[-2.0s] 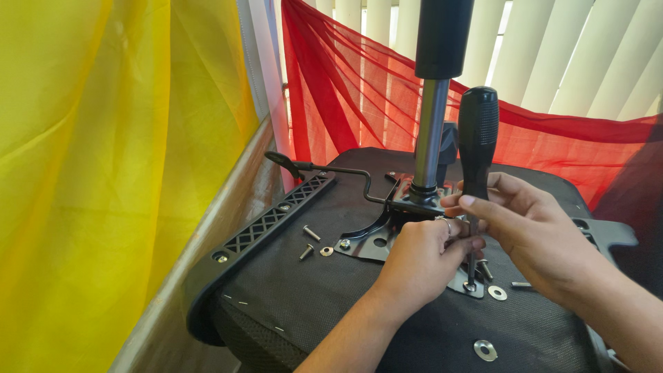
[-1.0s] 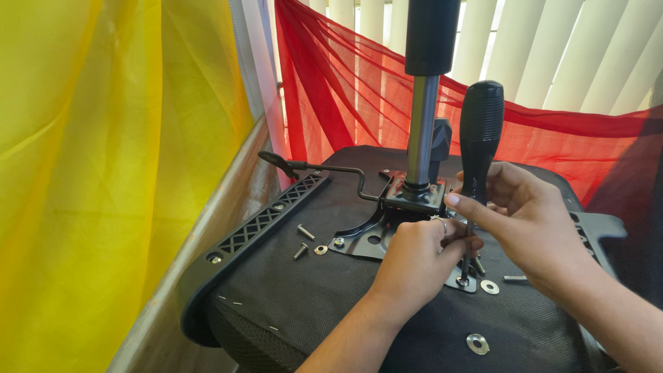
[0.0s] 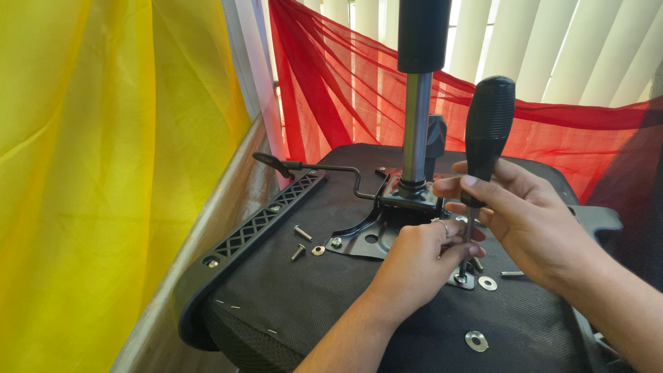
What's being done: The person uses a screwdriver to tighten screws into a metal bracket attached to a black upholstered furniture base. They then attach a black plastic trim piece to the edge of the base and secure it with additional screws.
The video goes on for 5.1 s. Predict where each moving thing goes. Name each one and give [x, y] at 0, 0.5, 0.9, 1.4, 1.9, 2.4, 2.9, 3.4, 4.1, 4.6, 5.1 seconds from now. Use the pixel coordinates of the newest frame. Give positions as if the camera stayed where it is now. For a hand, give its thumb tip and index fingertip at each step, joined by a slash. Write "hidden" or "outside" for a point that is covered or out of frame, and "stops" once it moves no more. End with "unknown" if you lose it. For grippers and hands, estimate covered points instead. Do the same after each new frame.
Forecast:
black-handled screwdriver: [482, 162] [478, 164] [480, 165] [485, 164] [488, 165] [490, 163] [497, 165] [488, 163] [475, 166] [503, 171] [481, 166]
left hand: [471, 246]/[481, 237] [468, 248]/[479, 241] [474, 250]/[480, 243] [478, 252]/[484, 241] [486, 256]/[484, 243] [482, 254]/[483, 242] [480, 257]/[485, 244] [480, 260]/[482, 246] [480, 256]/[479, 245] [480, 261]/[485, 251] [475, 253]/[481, 247]
right hand: [469, 184]/[455, 174] [472, 187]/[447, 177] [474, 188]/[451, 177] [479, 188]/[457, 176] [476, 190]/[459, 177] [479, 188]/[458, 173] [484, 183]/[471, 172] [481, 183]/[464, 167] [469, 191]/[453, 180] [485, 193]/[449, 172] [470, 190]/[445, 179]

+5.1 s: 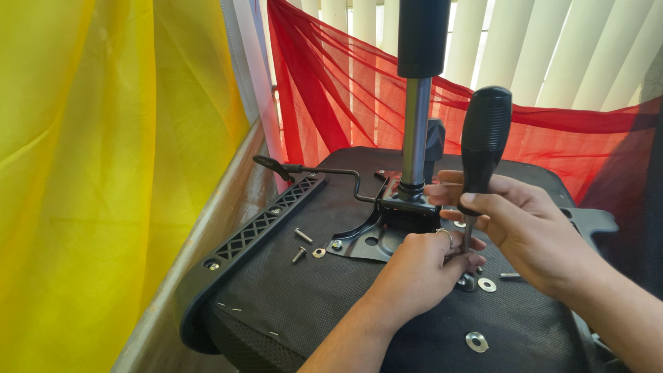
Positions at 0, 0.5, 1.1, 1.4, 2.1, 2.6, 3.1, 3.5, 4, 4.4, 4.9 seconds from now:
black-handled screwdriver: [478, 169] [460, 164] [466, 167] [458, 167] [477, 170] [484, 165] [492, 164] [486, 164] [507, 166] [486, 162] [464, 162]
left hand: [473, 256]/[479, 250] [461, 251]/[473, 242] [466, 250]/[476, 244] [463, 248]/[474, 243] [471, 254]/[482, 248] [470, 251]/[478, 244] [460, 239]/[479, 239] [461, 249]/[479, 236] [492, 254]/[489, 241] [471, 243]/[482, 238] [461, 244]/[474, 230]
right hand: [468, 193]/[442, 182] [467, 194]/[453, 180] [462, 198]/[457, 183] [465, 196]/[451, 184] [464, 198]/[456, 180] [475, 184]/[462, 177] [475, 187]/[474, 171] [478, 186]/[470, 164] [481, 182]/[482, 166] [479, 186]/[467, 166] [475, 191]/[466, 162]

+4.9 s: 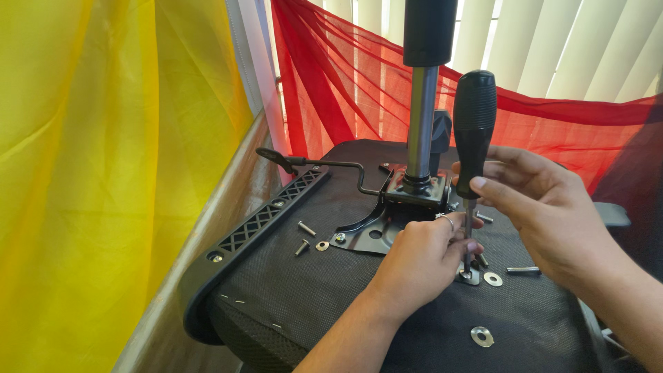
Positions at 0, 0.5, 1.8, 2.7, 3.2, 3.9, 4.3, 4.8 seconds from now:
black-handled screwdriver: [471, 154] [492, 156] [492, 159] [487, 151] [491, 156] [477, 162] [473, 163] [461, 161]
left hand: [466, 238]/[480, 224] [480, 252]/[470, 235] [483, 247]/[481, 226] [477, 240]/[475, 237] [482, 241]/[477, 237] [474, 239]/[478, 234] [476, 243]/[471, 236] [468, 231]/[473, 228]
right hand: [482, 184]/[474, 155] [483, 184]/[463, 167] [478, 188]/[475, 168] [497, 181]/[476, 163] [480, 188]/[467, 169] [473, 198]/[453, 174] [470, 197]/[454, 176] [468, 200]/[458, 179]

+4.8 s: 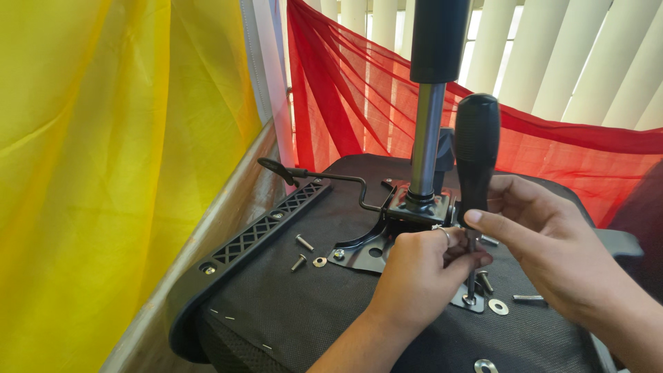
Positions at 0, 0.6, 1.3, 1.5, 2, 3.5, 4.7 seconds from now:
black-handled screwdriver: [474, 181] [496, 180] [490, 177] [469, 176] [490, 174] [482, 177] [506, 178]
right hand: [481, 221]/[471, 199] [481, 217]/[472, 201] [475, 220]/[469, 198] [486, 215]/[472, 192] [490, 206]/[471, 186] [472, 220]/[463, 200] [497, 204]/[485, 180]

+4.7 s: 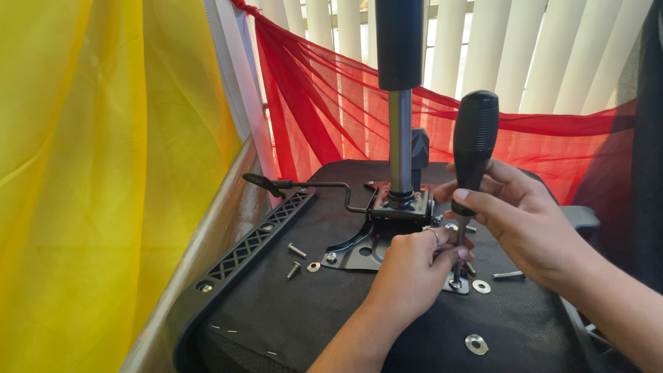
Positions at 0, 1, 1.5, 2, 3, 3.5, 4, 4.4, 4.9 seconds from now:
black-handled screwdriver: [469, 172] [461, 175] [442, 177] [439, 175] [425, 180] [435, 178] [425, 178] [433, 176] [447, 180]
left hand: [462, 250]/[467, 243] [465, 257]/[463, 246] [459, 259]/[458, 249] [457, 254]/[462, 249] [451, 247]/[457, 245] [456, 250]/[452, 254] [455, 247]/[451, 248] [450, 248]/[456, 248] [454, 255]/[460, 247]
right hand: [464, 197]/[452, 175] [451, 203]/[444, 177] [444, 207]/[436, 179] [449, 206]/[437, 179] [442, 211]/[424, 189] [447, 207]/[428, 192] [443, 212]/[422, 193] [430, 216]/[423, 193] [431, 215]/[429, 192]

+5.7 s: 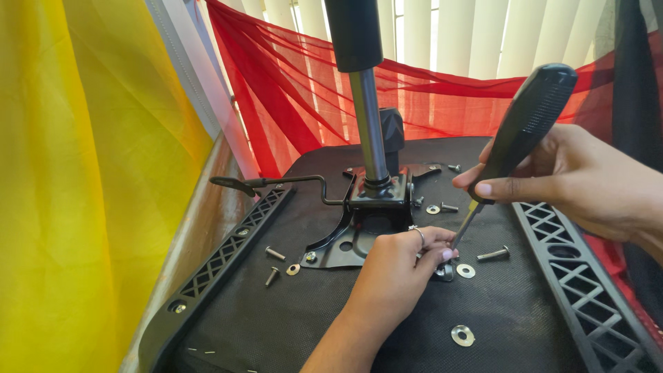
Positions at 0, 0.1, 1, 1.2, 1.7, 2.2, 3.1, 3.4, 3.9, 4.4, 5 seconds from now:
black-handled screwdriver: [503, 159] [502, 158] [500, 159] [484, 153] [480, 124] [507, 46] [435, 15] [441, 28] [476, 34] [622, 62] [660, 128]
left hand: [453, 251]/[456, 237] [455, 250]/[457, 237] [460, 255]/[452, 244] [458, 253]/[447, 244] [442, 223]/[429, 220] [408, 171]/[404, 176] [387, 139]/[358, 120] [389, 143]/[365, 127] [384, 140]/[352, 113] [550, 229]/[534, 191] [574, 267]/[558, 228]
right hand: [488, 191]/[485, 171] [487, 193]/[477, 170] [494, 99]/[513, 74] [474, 101]/[477, 63] [485, 67]/[503, 25] [504, 24]/outside outside outside outside [608, 20]/outside [629, 99]/outside

